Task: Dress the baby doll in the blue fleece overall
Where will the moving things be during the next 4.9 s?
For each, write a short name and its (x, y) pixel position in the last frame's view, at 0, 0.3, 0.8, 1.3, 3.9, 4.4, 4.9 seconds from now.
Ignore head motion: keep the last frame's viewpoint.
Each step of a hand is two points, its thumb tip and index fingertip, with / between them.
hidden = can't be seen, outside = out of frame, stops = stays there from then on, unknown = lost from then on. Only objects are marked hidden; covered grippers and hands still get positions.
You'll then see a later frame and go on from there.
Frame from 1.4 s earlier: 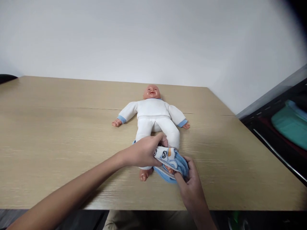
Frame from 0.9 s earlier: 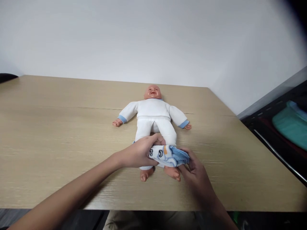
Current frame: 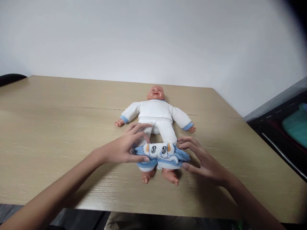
blue fleece overall: (159, 157) (159, 151) (157, 142) (157, 143) (152, 136) stops
left hand: (149, 162)/(151, 145) (143, 147)/(143, 145) (141, 125)/(138, 129) (143, 125)/(141, 130) (136, 116)/(131, 122) (140, 121)/(141, 120) (141, 119)/(140, 118)
right hand: (181, 164)/(178, 153) (178, 139)/(176, 138) (174, 128)/(171, 129) (175, 128)/(172, 129) (174, 123)/(168, 123) unknown

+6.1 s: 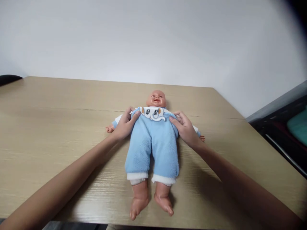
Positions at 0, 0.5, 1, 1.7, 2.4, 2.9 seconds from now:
left hand: (142, 113)/(138, 117) (140, 121)/(138, 125) (138, 118)/(138, 120) (138, 116)/(136, 122) (135, 117)/(133, 118) (138, 122)/(137, 122)
right hand: (170, 119)/(172, 121) (173, 127)/(173, 131) (175, 121)/(172, 120) (176, 121)/(176, 124) (138, 105)/(140, 106) (134, 117)/(128, 116)

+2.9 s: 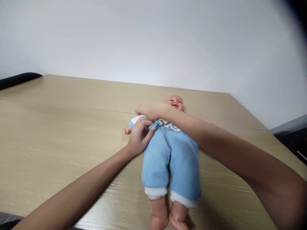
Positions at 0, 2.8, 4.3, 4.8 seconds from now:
left hand: (154, 127)/(153, 127) (164, 113)/(160, 114) stops
right hand: (147, 120)/(141, 120) (168, 111)/(171, 113) (173, 120)/(175, 124) (172, 118)/(173, 123)

